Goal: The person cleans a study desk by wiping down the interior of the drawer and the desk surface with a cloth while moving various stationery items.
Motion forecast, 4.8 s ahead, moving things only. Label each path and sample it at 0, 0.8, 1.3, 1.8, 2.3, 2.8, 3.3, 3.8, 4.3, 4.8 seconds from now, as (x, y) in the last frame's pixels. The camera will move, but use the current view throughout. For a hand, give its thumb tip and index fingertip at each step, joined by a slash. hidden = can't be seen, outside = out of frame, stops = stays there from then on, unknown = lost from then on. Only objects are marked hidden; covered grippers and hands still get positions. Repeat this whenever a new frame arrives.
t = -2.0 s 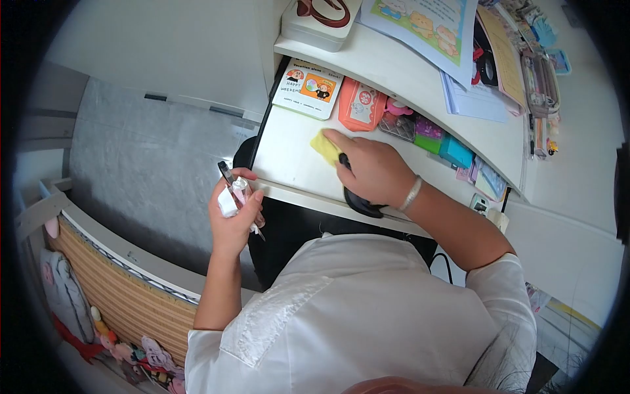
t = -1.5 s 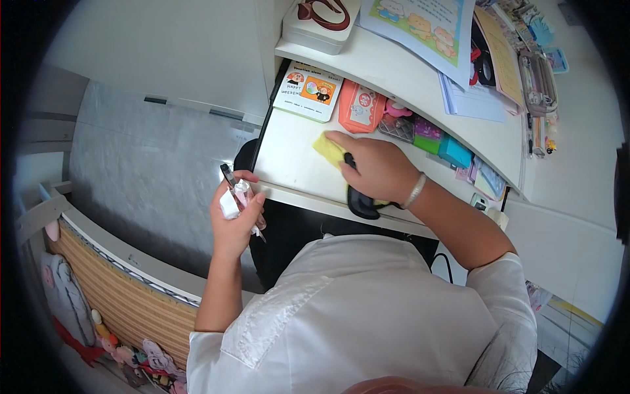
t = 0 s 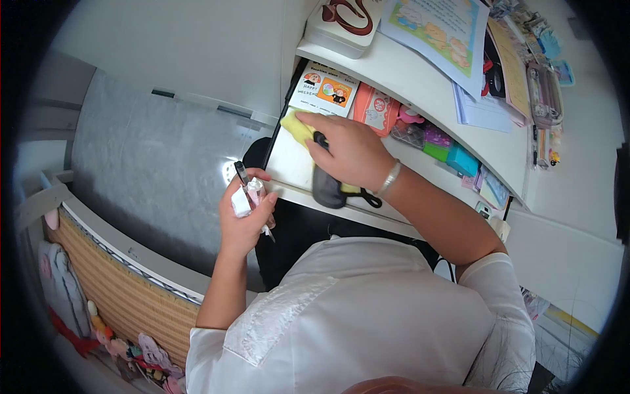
yellow and gray cleaning cloth: (313, 146) (295, 144) (381, 181) (350, 175) (360, 180) (353, 174) (329, 166) (345, 163) (284, 157) (304, 178)
right hand: (314, 144)/(304, 116) (303, 164)/(285, 138) (387, 192)/(371, 174) (367, 185)/(342, 170) (371, 185)/(346, 175) (366, 178)/(342, 170) (348, 171)/(323, 164) (349, 168)/(336, 158) (292, 167)/(276, 160) (316, 180)/(294, 179)

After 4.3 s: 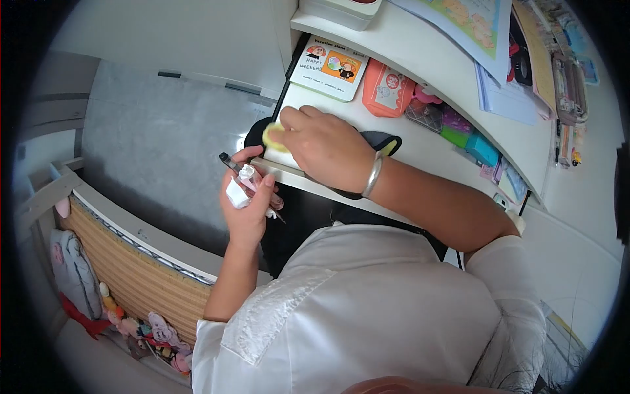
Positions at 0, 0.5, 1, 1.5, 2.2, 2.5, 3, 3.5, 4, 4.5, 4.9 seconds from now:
yellow and gray cleaning cloth: (283, 139) (305, 163) (394, 189) (363, 134) (406, 156) (365, 137) (323, 173) (358, 177) (287, 121) (328, 167) (447, 215)
left hand: (273, 173)/(259, 153) (272, 174)/(258, 157) (272, 174)/(259, 159) (272, 171)/(257, 156) (271, 176)/(259, 167) (271, 175)/(257, 156) stops
right hand: (293, 150)/(275, 142) (319, 165)/(295, 164) (404, 195)/(394, 193) (284, 158)/(283, 158) (335, 169)/(338, 173) (280, 150)/(276, 152) (289, 127)/(283, 115) (381, 184)/(367, 168) (297, 128)/(288, 103) (338, 173)/(339, 170) (453, 215)/(446, 209)

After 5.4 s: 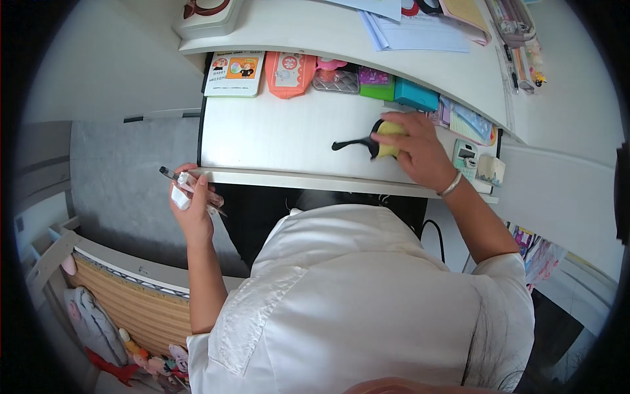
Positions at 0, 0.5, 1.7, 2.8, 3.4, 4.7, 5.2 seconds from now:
yellow and gray cleaning cloth: (388, 139) (360, 159) (378, 166) (253, 150) (269, 155) (289, 157) (233, 159)
right hand: (402, 148)/(380, 134) (350, 165)/(355, 152) (360, 161)/(375, 149) (235, 144)/(244, 129) (247, 150)/(261, 134) (258, 150)/(274, 134) (212, 150)/(222, 134)

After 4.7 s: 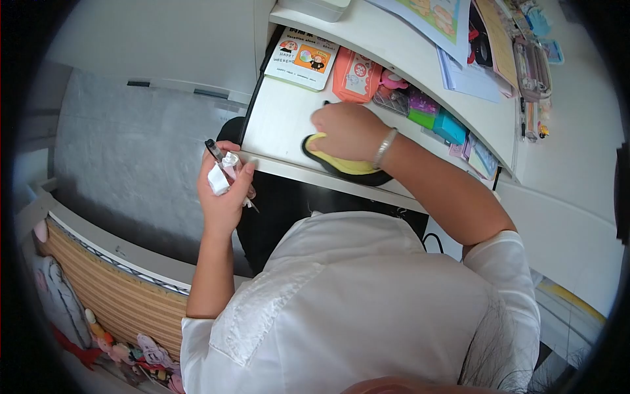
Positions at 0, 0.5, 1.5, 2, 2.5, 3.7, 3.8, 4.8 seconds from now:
yellow and gray cleaning cloth: (342, 161) (288, 151) (285, 139) (345, 148) (314, 136) (298, 143) (282, 132) (475, 221)
right hand: (312, 147)/(329, 135) (266, 135)/(279, 121) (277, 145)/(267, 143) (334, 149)/(326, 146) (310, 135)/(299, 130) (298, 143)/(289, 136) (282, 135)/(272, 130) (465, 207)/(458, 205)

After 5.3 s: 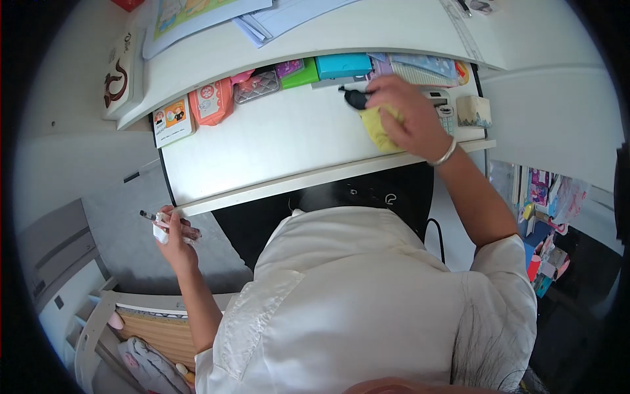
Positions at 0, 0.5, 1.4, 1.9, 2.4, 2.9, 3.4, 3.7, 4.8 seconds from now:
yellow and gray cleaning cloth: (382, 124) (326, 137) (339, 138) (296, 129) (167, 189) (334, 157) (500, 180) (466, 163) (154, 217)
bunch of pens and small white items: (167, 228) (168, 227) (152, 236) (164, 228) (159, 238) (152, 238) (191, 232) (223, 206) (148, 250)
left hand: (175, 213)/(171, 207) (176, 214)/(171, 208) (152, 221)/(150, 212) (167, 216)/(166, 207) (162, 226)/(160, 215) (152, 223)/(154, 213) (206, 221)/(202, 214) (241, 199)/(237, 195) (145, 238)/(147, 235)
right hand: (383, 118)/(372, 106) (327, 144)/(321, 133) (354, 146)/(347, 105) (306, 144)/(304, 121) (174, 197)/(169, 187) (356, 160)/(341, 156) (511, 184)/(507, 167) (467, 182)/(466, 164) (146, 214)/(141, 204)

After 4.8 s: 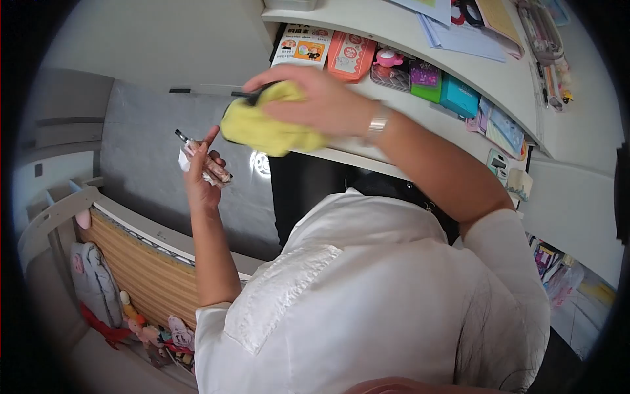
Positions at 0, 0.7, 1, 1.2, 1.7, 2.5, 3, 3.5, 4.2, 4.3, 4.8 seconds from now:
yellow and gray cleaning cloth: (268, 121) (379, 153) (362, 150) (349, 145) (358, 149) (340, 143) (360, 147) (348, 146) (301, 129) (375, 144) (536, 228)
bunch of pens and small white items: (198, 159) (232, 139) (232, 139) (231, 138) (231, 140) (232, 139) (232, 138) (231, 138) (221, 141) (226, 133) (261, 128)
left hand: (203, 144)/(204, 143) (245, 131)/(248, 128) (245, 131)/(248, 127) (245, 130)/(248, 126) (246, 131)/(248, 127) (245, 129)/(247, 127) (245, 130)/(246, 128) (244, 130)/(246, 127) (226, 126)/(226, 130) (234, 119)/(233, 121) (287, 127)/(280, 112)
right hand: (266, 111)/(257, 101) (383, 169)/(385, 156) (369, 161)/(369, 152) (354, 158)/(353, 148) (364, 159)/(363, 149) (348, 154)/(345, 141) (366, 159)/(363, 149) (358, 158)/(358, 147) (312, 142)/(304, 132) (383, 158)/(375, 144) (533, 234)/(539, 227)

